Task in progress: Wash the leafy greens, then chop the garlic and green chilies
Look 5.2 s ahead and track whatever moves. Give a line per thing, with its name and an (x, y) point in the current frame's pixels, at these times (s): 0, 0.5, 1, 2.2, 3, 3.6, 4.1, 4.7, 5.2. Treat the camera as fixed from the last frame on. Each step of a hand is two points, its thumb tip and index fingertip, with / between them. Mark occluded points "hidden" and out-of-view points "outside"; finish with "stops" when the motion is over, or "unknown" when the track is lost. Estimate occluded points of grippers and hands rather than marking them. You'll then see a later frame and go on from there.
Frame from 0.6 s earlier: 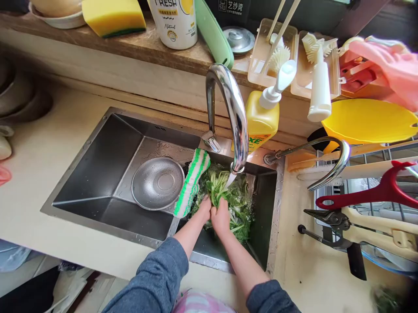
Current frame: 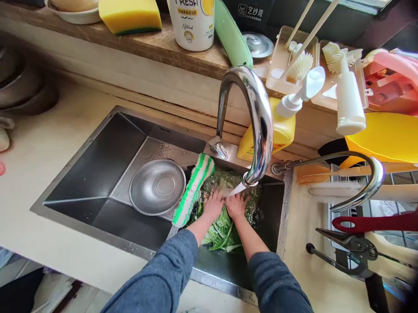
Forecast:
leafy greens: (225, 217) (232, 212) (228, 215) (232, 212) stops
left hand: (222, 202)/(223, 192) (222, 198)/(225, 189) (234, 165)/(241, 147) (142, 229)/(155, 211) outside outside outside outside outside
right hand: (227, 200)/(230, 190) (213, 230)/(214, 212) (208, 252)/(207, 246) (188, 252)/(194, 243) outside outside unknown

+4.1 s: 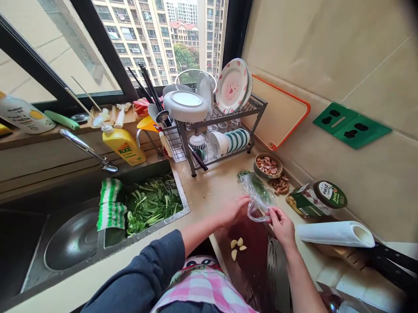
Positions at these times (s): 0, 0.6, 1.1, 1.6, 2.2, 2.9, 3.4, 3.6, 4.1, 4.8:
clear plastic bag: (257, 195) (258, 193) (252, 190) (252, 183) (251, 182) (255, 189) (254, 191) (250, 195) (248, 188) (252, 185)
bunch of green chilies: (255, 185) (254, 186) (250, 184) (254, 182) (251, 178) (255, 180) (254, 171) (243, 172) (235, 154) (234, 193)
left hand: (242, 209)/(251, 204) (241, 188)/(240, 191) (239, 203)/(239, 200) (255, 194)/(256, 191) (244, 202)/(245, 205) (254, 191)/(257, 191) (254, 174)/(252, 168) (245, 163)/(242, 164) (239, 155)/(237, 151) (247, 194)/(245, 192)
right hand: (269, 209)/(265, 207) (292, 208)/(297, 205) (255, 198)/(256, 196) (255, 194)/(256, 191) (252, 200)/(249, 203) (265, 201)/(265, 195) (265, 204)/(260, 199) (261, 203)/(258, 199) (265, 204)/(261, 199) (255, 192)/(251, 191)

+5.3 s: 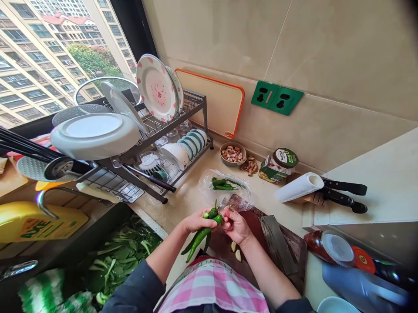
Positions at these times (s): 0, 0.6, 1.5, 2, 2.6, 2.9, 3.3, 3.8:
clear plastic bag: (224, 187) (224, 187) (224, 187) (224, 187) (224, 187) (224, 187) (208, 198) (208, 201)
bunch of green chilies: (204, 229) (207, 228) (212, 178) (225, 179) (202, 168) (166, 180) (126, 207) hidden
left hand: (217, 225)/(221, 221) (223, 229)/(227, 225) (218, 185)/(219, 179) (225, 185)/(230, 177) (206, 168)/(207, 159) (162, 175)/(163, 168) (123, 210)/(113, 191) unknown

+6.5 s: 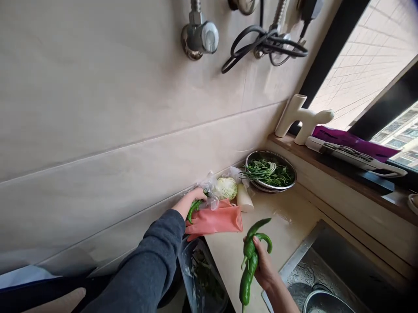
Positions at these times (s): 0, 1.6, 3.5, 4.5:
clear plastic bag: (206, 191) (203, 200) (204, 202) (203, 191)
bunch of green chilies: (195, 207) (174, 223) (243, 243) (243, 243)
bunch of green chilies: (251, 256) outside outside (225, 308)
left hand: (208, 201)/(208, 197) (192, 216)/(193, 205) (218, 186)/(217, 186) (214, 290)/(232, 283)
right hand: (252, 234)/(245, 238) outside/(289, 306) (299, 297)/(289, 297) unknown

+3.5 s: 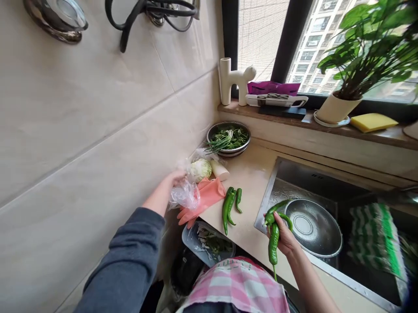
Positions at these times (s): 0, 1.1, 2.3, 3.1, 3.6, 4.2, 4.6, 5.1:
clear plastic bag: (185, 191) (180, 184) stops
bunch of green chilies: (275, 230) (224, 249) (197, 246) (181, 275) (187, 270) (190, 273) (187, 279) (170, 272)
left hand: (190, 171)/(189, 171) (213, 243)/(224, 231) (198, 261)/(195, 247) (186, 275)/(191, 258) (199, 272)/(199, 260) (199, 268)/(204, 252) (193, 280)/(199, 267) (175, 261)/(178, 249)

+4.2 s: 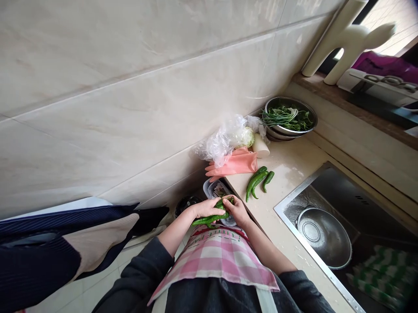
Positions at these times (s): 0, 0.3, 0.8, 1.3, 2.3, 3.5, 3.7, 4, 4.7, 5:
bunch of green chilies: (259, 180) (259, 180) (259, 180) (264, 176) (376, 298) outside outside outside outside (414, 306)
bunch of green chilies: (214, 213) (211, 215) (198, 204) (210, 199) outside outside outside outside outside outside
left hand: (225, 213)/(227, 205) (219, 219)/(222, 213) (204, 199)/(206, 192) (216, 194)/(219, 187) outside outside outside outside outside outside
right hand: (225, 200)/(224, 200) (227, 203)/(226, 207) (224, 212)/(226, 203) (253, 180)/(270, 171) outside outside outside outside outside outside

